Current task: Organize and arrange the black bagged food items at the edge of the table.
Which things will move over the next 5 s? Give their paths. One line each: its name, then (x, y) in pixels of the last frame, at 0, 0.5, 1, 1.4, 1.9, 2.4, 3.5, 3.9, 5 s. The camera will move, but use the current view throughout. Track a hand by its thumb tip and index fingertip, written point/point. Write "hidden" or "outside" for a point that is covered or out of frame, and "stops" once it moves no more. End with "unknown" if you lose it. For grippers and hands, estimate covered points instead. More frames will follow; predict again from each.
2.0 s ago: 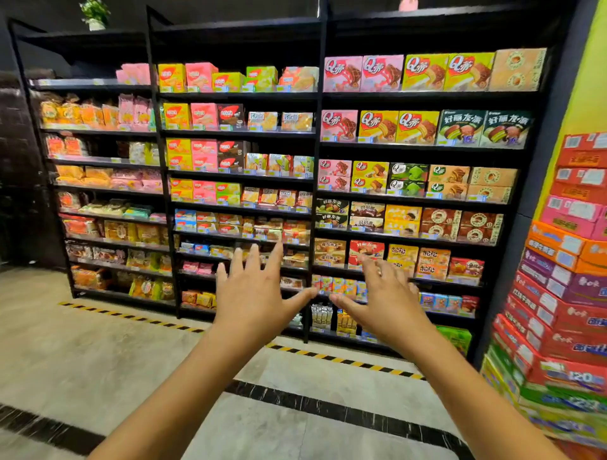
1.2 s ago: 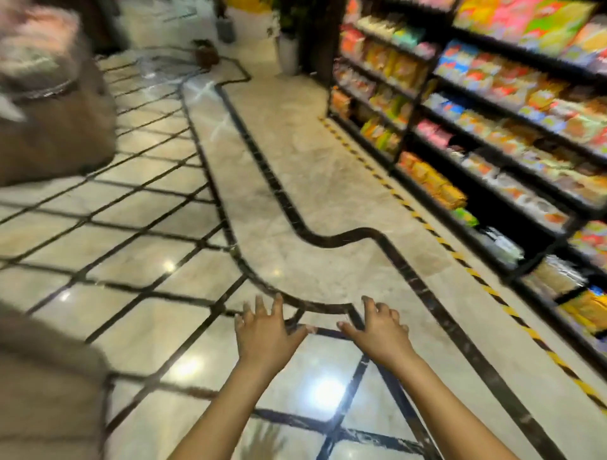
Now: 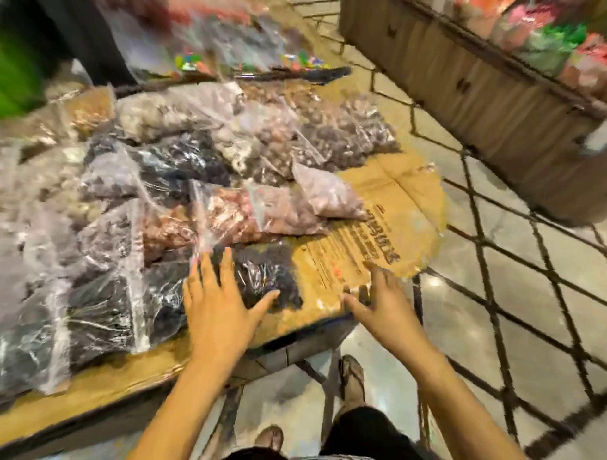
bag of black dried fruit: (173, 169) (173, 169) (173, 169) (173, 169) (180, 179) (177, 176) (237, 160) (286, 252) (303, 259)
bag of black dried fruit: (102, 147) (102, 147) (102, 147) (102, 147) (102, 147) (113, 136) (88, 234) (134, 308) (126, 395)
left hand: (276, 290)/(222, 250) (270, 270)/(202, 261) (260, 253)/(190, 249) (167, 231)/(101, 219) (111, 117)/(77, 128) (114, 109)/(101, 146) (109, 219)/(55, 246) (180, 302)/(132, 314) outside
right hand: (342, 291)/(366, 260) (331, 200)/(336, 160) (229, 167)/(226, 122) (173, 190)/(166, 143) (167, 189)/(171, 147) (160, 184)/(171, 149) (243, 171)/(240, 136) (298, 262)/(296, 224) outside/(102, 369)

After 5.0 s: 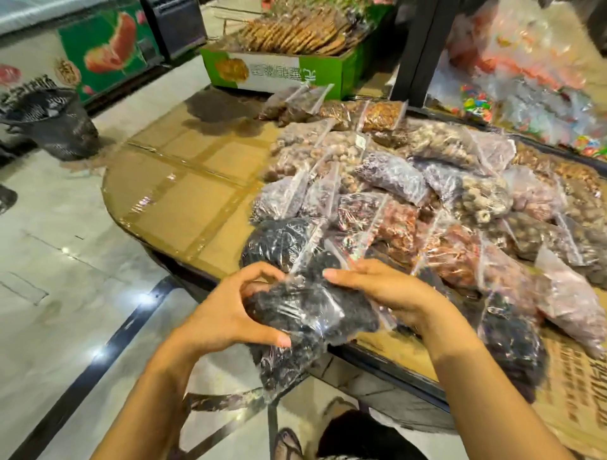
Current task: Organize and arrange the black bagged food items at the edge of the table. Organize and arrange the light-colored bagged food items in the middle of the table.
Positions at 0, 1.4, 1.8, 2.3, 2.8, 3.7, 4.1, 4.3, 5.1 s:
bag of black dried fruit: (308, 318) (248, 233) (252, 232) (239, 232) stops
bag of pale round dried fruit: (441, 144) (441, 144) (441, 144) (441, 144) (441, 144) (395, 107) (264, 122) (217, 146) (187, 138)
bag of pale round dried fruit: (484, 197) (484, 197) (484, 197) (484, 197) (484, 197) (466, 167) (325, 161) (258, 184) (170, 175)
left hand: (291, 343)/(291, 285) (215, 240)/(249, 203) (225, 241)/(251, 194) (310, 170)/(319, 135) (446, 161)/(451, 112) (386, 126)/(391, 100) (251, 140)/(259, 125) (212, 163)/(218, 151) (178, 149)/(188, 145)
right hand: (318, 274)/(340, 297) (291, 228)/(320, 235) (289, 229)/(320, 236) (319, 220)/(338, 226) (483, 200)/(514, 203) (454, 176)/(464, 179) (300, 175)/(321, 181) (238, 197)/(261, 192) (149, 185)/(177, 183)

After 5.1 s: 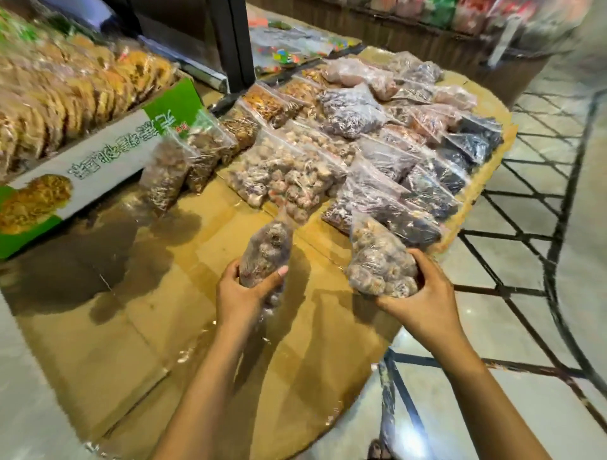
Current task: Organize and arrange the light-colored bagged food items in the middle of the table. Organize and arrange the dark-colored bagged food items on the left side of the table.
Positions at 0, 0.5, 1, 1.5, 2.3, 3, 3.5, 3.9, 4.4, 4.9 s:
bag of pale round dried fruit: (266, 258) (180, 260) (185, 238) (238, 161) (241, 184) (241, 182) (246, 186) (239, 191) stops
bag of pale round dried fruit: (381, 261) (265, 271) (239, 274) (254, 194) (276, 206) (284, 206) (282, 210) stops
left hand: (286, 272)/(264, 266) (185, 265)/(179, 252) (182, 241)/(190, 238) (226, 166)/(215, 160) (229, 171)/(226, 181) (228, 165)/(232, 171) (234, 173)/(236, 173) (201, 304)/(219, 257) (247, 437)/(251, 363) outside/(375, 415)
right hand: (371, 301)/(389, 257) (240, 300)/(275, 265) (213, 302)/(284, 255) (224, 210)/(285, 192) (257, 208)/(292, 205) (274, 207)/(289, 218) (261, 263)/(283, 275) (235, 347)/(279, 361) outside outside

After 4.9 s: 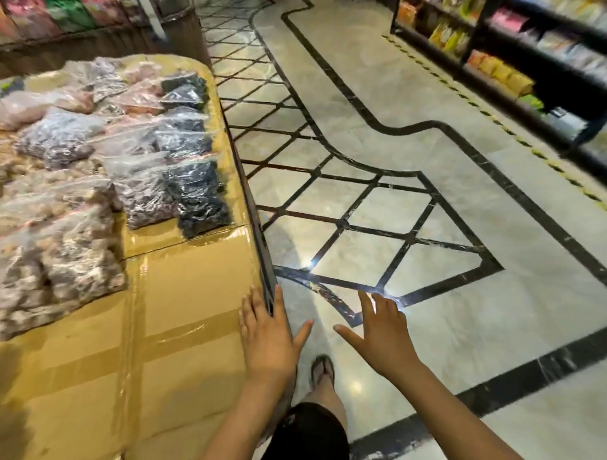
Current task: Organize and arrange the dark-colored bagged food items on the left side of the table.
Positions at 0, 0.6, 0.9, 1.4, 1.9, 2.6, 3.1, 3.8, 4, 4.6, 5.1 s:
bag of purple-grey dried plums: (62, 140) (62, 140) (62, 140) (62, 140) (62, 140) (82, 139) (84, 130) (127, 78) (143, 76) (150, 154) (139, 209)
bag of purple-grey dried plums: (52, 123) (52, 123) (52, 123) (52, 123) (52, 123) (53, 125) (47, 114) (100, 46) (121, 42) (173, 68) (161, 81)
left hand: (312, 314)/(274, 282) (259, 158)/(225, 143) (219, 137)/(181, 132) (176, 73)/(135, 81) (99, 77)/(56, 93) (80, 104)/(44, 140) (78, 104)/(74, 130) (141, 63)/(115, 79) (157, 54)/(133, 79) (154, 129)/(142, 148) (124, 179)/(105, 219)
right hand: (335, 324)/(359, 296) (289, 155)/(303, 137) (257, 127)/(261, 111) (201, 58)/(197, 50) (140, 49)/(132, 44) (49, 103)/(71, 118) (42, 101)/(40, 98) (99, 21)/(99, 42) (119, 15)/(122, 44) (169, 39)/(169, 68) (154, 51)/(163, 71)

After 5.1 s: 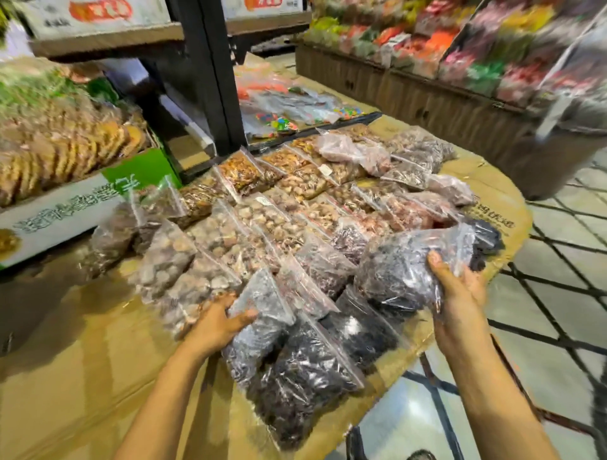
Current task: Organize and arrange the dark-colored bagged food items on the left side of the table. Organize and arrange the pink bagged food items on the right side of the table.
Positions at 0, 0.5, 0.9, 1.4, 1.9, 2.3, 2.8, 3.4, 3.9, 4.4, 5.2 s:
bag of purple-grey dried plums: (258, 322) (255, 327) (254, 325) (252, 321) (254, 318) (252, 317) (251, 329) (265, 338) (327, 296) (387, 256) hidden
bag of purple-grey dried plums: (413, 268) (344, 268) (239, 349) (209, 381) (209, 371) (193, 372) (210, 352) (212, 364) (261, 329) hidden hidden
left hand: (265, 305)/(240, 294) (263, 327)/(238, 297) (213, 343)/(247, 319) (183, 365)/(178, 378) (229, 380)/(200, 328) (207, 357)/(200, 342) (230, 352)/(210, 312) (232, 362)/(209, 326) (338, 281)/(303, 260) (457, 227)/(422, 207) (356, 145)/(353, 166)
right hand: (435, 252)/(440, 245) (363, 249)/(385, 235) (267, 305)/(266, 299) (268, 319)/(279, 320) (271, 317)/(287, 322) (270, 316)/(281, 322) (269, 317)/(281, 325) (286, 327)/(288, 302) (452, 266)/(457, 246) (530, 231)/(532, 216) (444, 157)/(441, 144)

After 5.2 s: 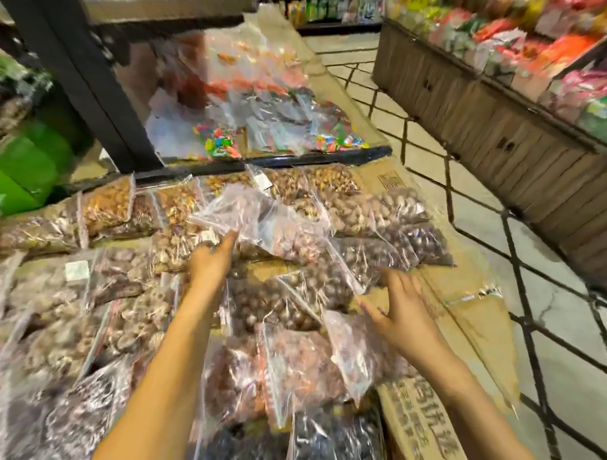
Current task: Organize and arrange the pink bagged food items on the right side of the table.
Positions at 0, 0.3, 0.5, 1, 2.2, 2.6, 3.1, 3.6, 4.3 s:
bag of pink dried fruit: (237, 211) (237, 210) (237, 210) (221, 217) (419, 323) (431, 322) (432, 323) (428, 325) (404, 331)
bag of pink dried fruit: (296, 235) (296, 235) (285, 232) (292, 218) (492, 298) (450, 311) (480, 309) (453, 312) (446, 319)
left hand: (234, 226)/(228, 254) (233, 217)/(233, 232) (229, 215)/(230, 231) (196, 214)/(209, 222) (391, 307)/(406, 335) (426, 295)/(390, 285) (465, 293)/(459, 295) (434, 288)/(410, 283) (408, 327)/(389, 301)
right hand: (358, 297)/(375, 266) (308, 249)/(324, 215) (293, 249)/(308, 217) (290, 233)/(303, 214) (494, 313)/(495, 285) (471, 337)/(455, 309) (493, 327)/(481, 290) (467, 344)/(441, 285) (470, 357)/(453, 301)

